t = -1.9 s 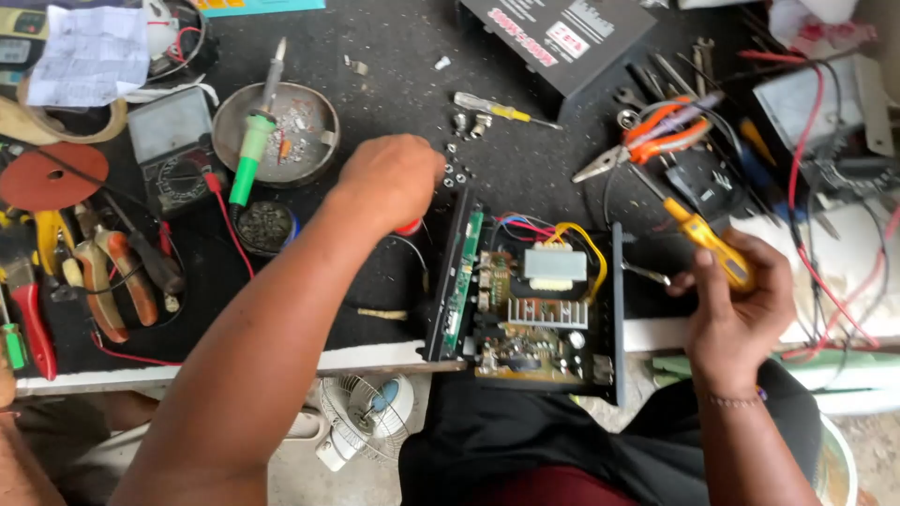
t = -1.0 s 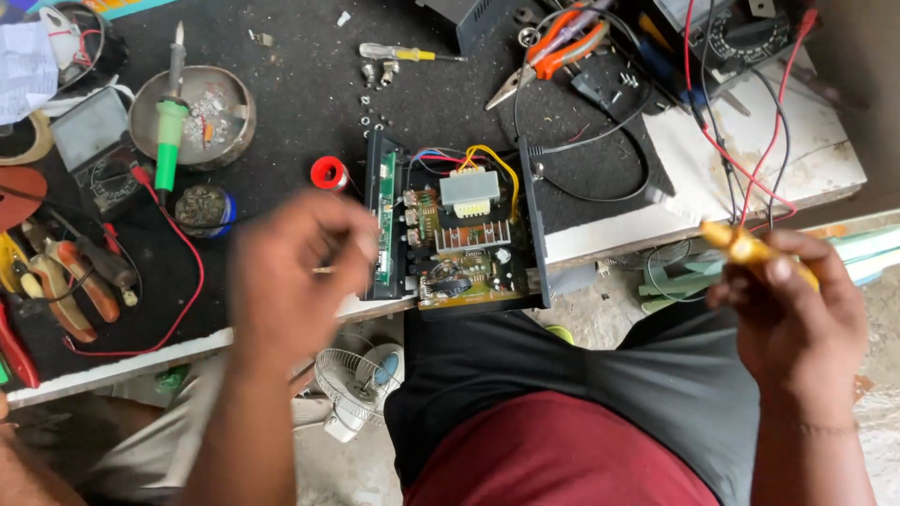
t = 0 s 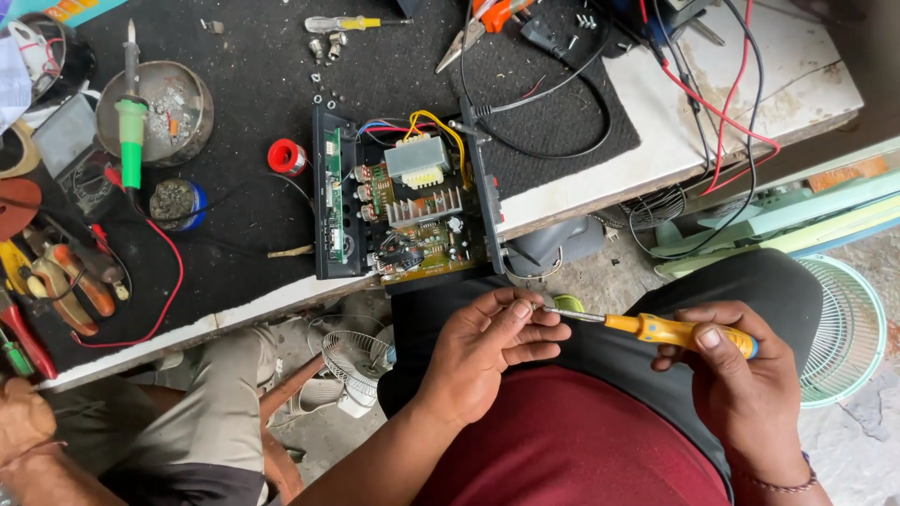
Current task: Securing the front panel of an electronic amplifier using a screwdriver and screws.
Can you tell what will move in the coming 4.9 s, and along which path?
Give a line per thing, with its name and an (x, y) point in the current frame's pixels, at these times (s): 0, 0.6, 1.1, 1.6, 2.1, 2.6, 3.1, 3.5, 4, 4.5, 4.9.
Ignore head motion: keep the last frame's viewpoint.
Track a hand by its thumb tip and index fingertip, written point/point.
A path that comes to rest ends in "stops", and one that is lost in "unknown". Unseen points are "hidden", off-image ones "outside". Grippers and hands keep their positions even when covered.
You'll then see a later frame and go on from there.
yellow-handled screwdriver: (658, 330) (653, 333) (636, 328) (613, 314) (654, 274) (622, 258) (607, 258) (610, 243) (609, 232) stops
small metal screw: (540, 308) (541, 302) (528, 295) (515, 290) (563, 245) (518, 242) (509, 244) (510, 241) (509, 242) hidden hidden
left hand: (523, 307)/(539, 303) (527, 301)/(540, 299) (515, 298)/(528, 293) (519, 302)/(528, 290) (510, 292)/(482, 245) (516, 273)/(483, 236) (515, 272)/(483, 240) (514, 274)/(481, 236) (514, 274)/(481, 234) (491, 281)/(469, 228) (475, 275)/(468, 227)
right hand: (702, 334)/(688, 322) (688, 347)/(691, 334) (657, 359)/(669, 328) (647, 327)/(629, 308) (685, 288)/(673, 270) (650, 265)/(645, 250) (632, 263)/(627, 248) (639, 251)/(649, 226) (656, 219)/(650, 215) (653, 228)/(655, 181) (644, 232)/(655, 184)

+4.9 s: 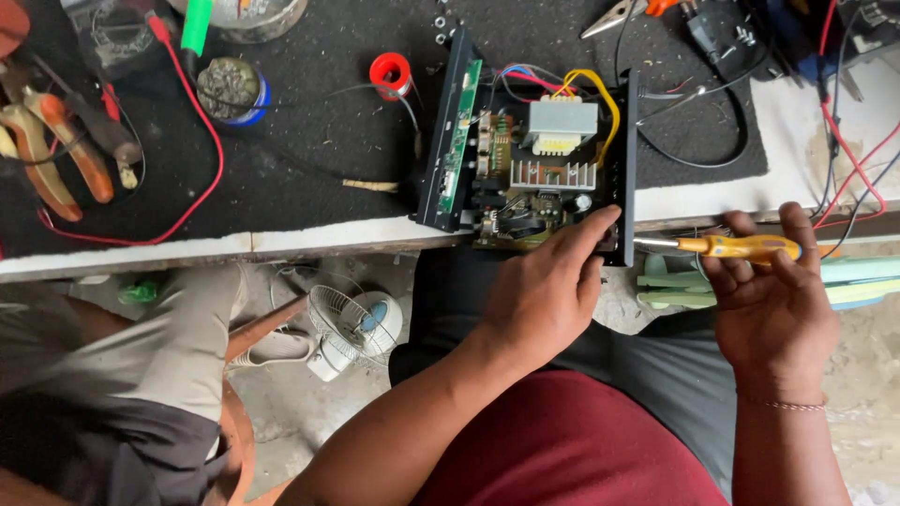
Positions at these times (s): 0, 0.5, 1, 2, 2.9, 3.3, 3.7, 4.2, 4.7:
open amplifier chassis: (554, 167) (550, 166) (553, 166) (568, 161) stops
left hand: (594, 262)/(613, 209) (592, 260)/(610, 208) (594, 256)/(612, 209) (613, 256)/(628, 208) (617, 258)/(631, 213) (617, 258)/(633, 212) (620, 260)/(633, 212) (622, 261)/(637, 209) (618, 255)/(640, 205)
right hand: (777, 259)/(786, 215) (783, 262)/(801, 221) (799, 260)/(814, 214) (797, 255)/(814, 220) (782, 267)/(806, 211) (796, 259)/(811, 217) (783, 271)/(817, 218) (793, 259)/(802, 220) (804, 254)/(816, 209)

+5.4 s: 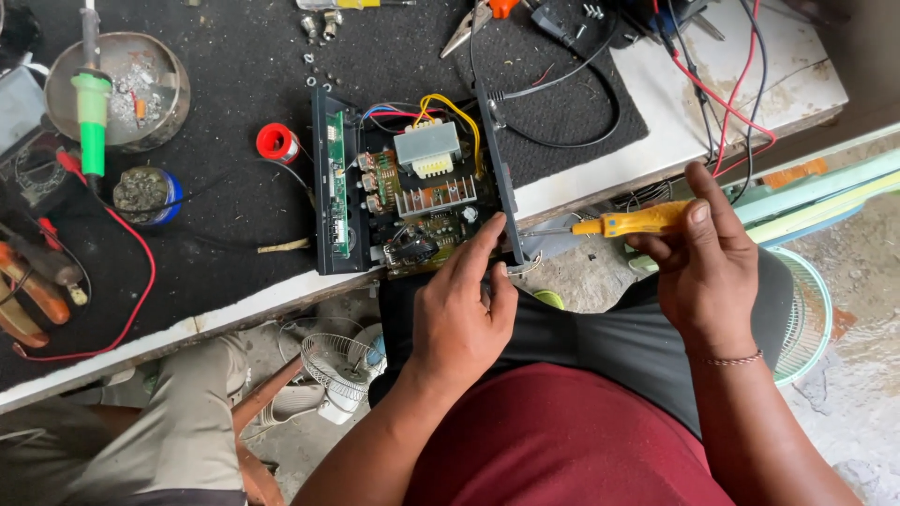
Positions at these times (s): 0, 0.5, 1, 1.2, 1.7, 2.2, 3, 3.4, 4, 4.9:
right hand: (697, 208)/(696, 172) (684, 206)/(689, 168) (685, 219)/(686, 166) (685, 207)/(690, 172) (678, 214)/(689, 170) (681, 207)/(687, 174) (677, 217)/(685, 168) (678, 215)/(689, 164) (663, 211)/(682, 168) (672, 210)/(682, 169)

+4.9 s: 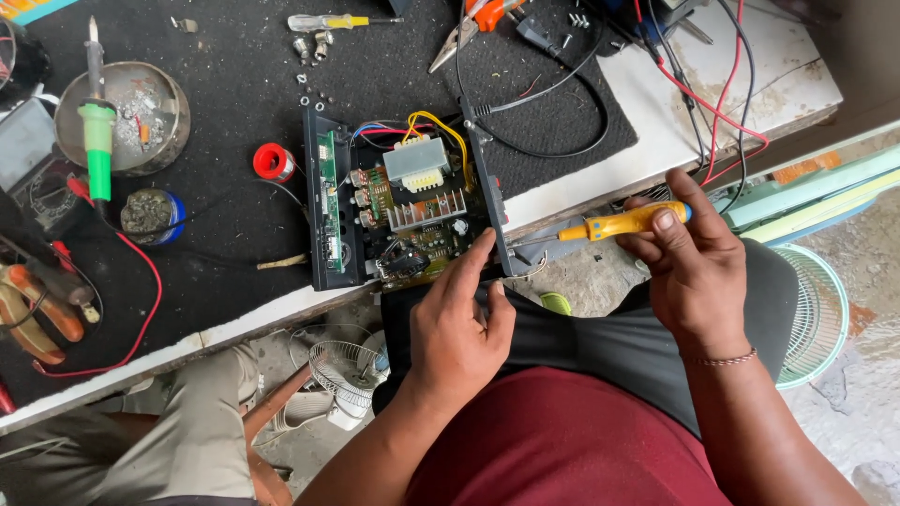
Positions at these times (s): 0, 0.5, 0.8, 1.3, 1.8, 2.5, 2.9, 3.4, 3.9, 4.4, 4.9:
yellow-handled screwdriver: (600, 228) (604, 230) (675, 219) (704, 267) (728, 274) (712, 273) (709, 276) (676, 269) (663, 320) (587, 382) (606, 313)
small metal screw: hidden hidden hidden hidden hidden hidden hidden hidden (506, 338) (527, 390) hidden
left hand: (494, 286)/(492, 237) (495, 283)/(491, 233) (501, 291)/(488, 238) (256, 128)/(259, 109) (268, 145)/(300, 134) (285, 134)/(293, 135) (261, 134)/(267, 134) (182, 77)/(173, 60) (501, 347)/(497, 299) (519, 384)/(513, 343) (450, 322)/(457, 310)
right hand: (661, 218)/(672, 176) (664, 217)/(671, 183) (753, 205)/(734, 181) (756, 201)/(722, 183) (777, 208)/(742, 194) (756, 204)/(725, 197) (749, 207)/(722, 198) (734, 209)/(712, 187) (638, 306)/(620, 271) (531, 395)/(513, 381) (583, 280)/(568, 268)

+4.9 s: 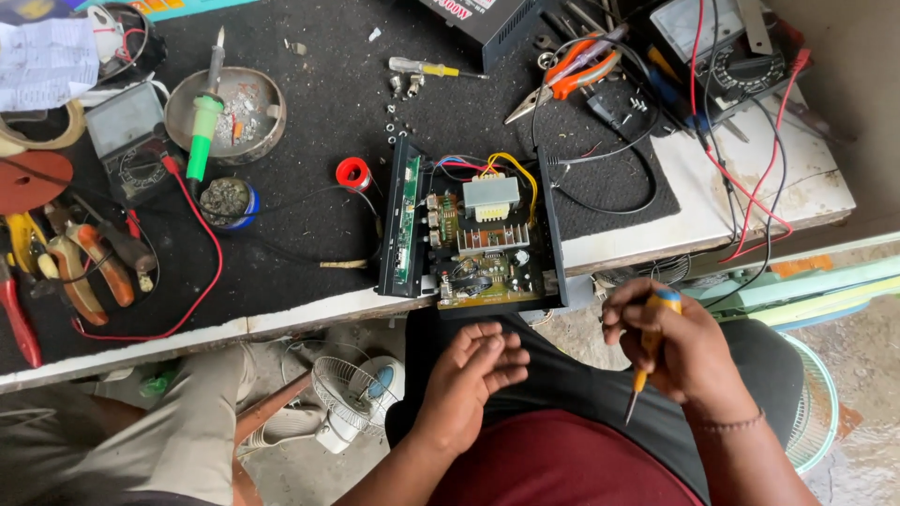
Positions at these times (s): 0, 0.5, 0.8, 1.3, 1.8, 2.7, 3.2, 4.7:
yellow-handled screwdriver: (648, 351) (621, 341) (607, 337) (596, 351) (600, 348) (591, 343) stops
open amplifier chassis: (492, 231) (492, 232) (494, 232) (513, 237) (518, 232) (514, 232) (516, 226) (518, 218)
black front panel with green circuit board: (404, 216) (404, 216) (404, 216) (404, 216) (414, 207) (429, 221) (440, 210) (443, 208)
left hand: (497, 341)/(501, 332) (465, 310)/(472, 326) (467, 311)/(471, 325) (465, 305)/(467, 311) (404, 270)/(366, 234) (432, 289)/(398, 254) (436, 290)/(412, 250) (431, 294)/(418, 246)
right hand: (630, 318)/(616, 306) (568, 281)/(560, 307) (564, 286)/(559, 321) (558, 308)/(560, 325) (579, 295)/(569, 306) (576, 295)/(560, 287) (579, 292)/(563, 285) (580, 279)/(568, 278)

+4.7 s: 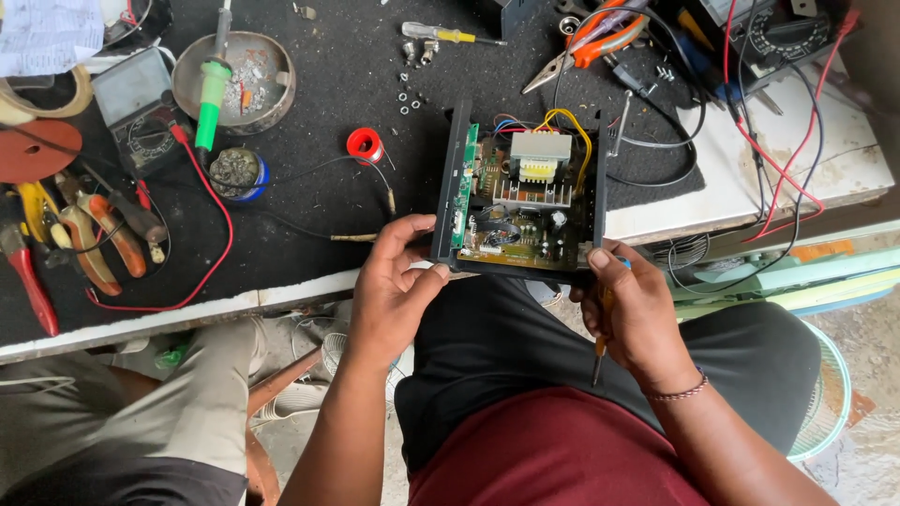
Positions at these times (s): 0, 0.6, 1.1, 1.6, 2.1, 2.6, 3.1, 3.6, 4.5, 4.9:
yellow-handled screwdriver: (607, 318) (608, 317) (604, 322) (605, 319) (584, 324) (589, 315) (586, 301) (644, 306) (670, 368) (669, 376)
open amplifier chassis: (533, 194) (533, 193) (531, 196) (532, 195) (531, 186) (525, 182) (529, 166) stops
black front panel with green circuit board: (456, 183) (465, 183) (466, 185) (469, 185) (474, 159) (474, 150) (479, 131) stops
left hand: (443, 270)/(430, 220) (450, 269)/(441, 219) (461, 272)/(446, 223) (472, 268)/(450, 227) (472, 242)/(446, 193) (446, 214)/(440, 180) (445, 188)/(441, 154) (445, 190)/(437, 154) (642, 326)/(663, 323) (645, 351)/(646, 341)
right hand: (596, 257)/(583, 256) (599, 253)/(583, 256) (590, 261)/(576, 252) (592, 260)/(578, 251) (557, 256)/(558, 248) (538, 254)/(548, 256) (530, 237)/(548, 246) (597, 265)/(596, 254) (691, 334)/(645, 272) (684, 349)/(635, 288)

